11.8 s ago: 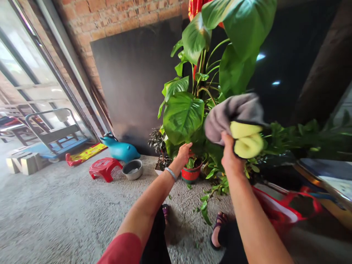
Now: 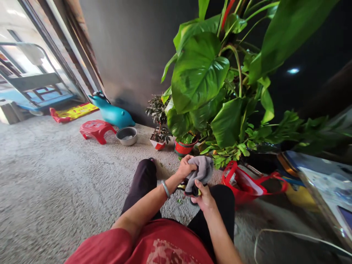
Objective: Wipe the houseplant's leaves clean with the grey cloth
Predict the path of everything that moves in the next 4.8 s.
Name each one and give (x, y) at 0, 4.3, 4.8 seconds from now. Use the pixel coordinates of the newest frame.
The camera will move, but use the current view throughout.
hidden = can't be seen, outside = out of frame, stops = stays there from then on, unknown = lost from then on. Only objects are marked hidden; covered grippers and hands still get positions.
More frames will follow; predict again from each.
grey and yellow cloth: (199, 172) hidden (188, 165)

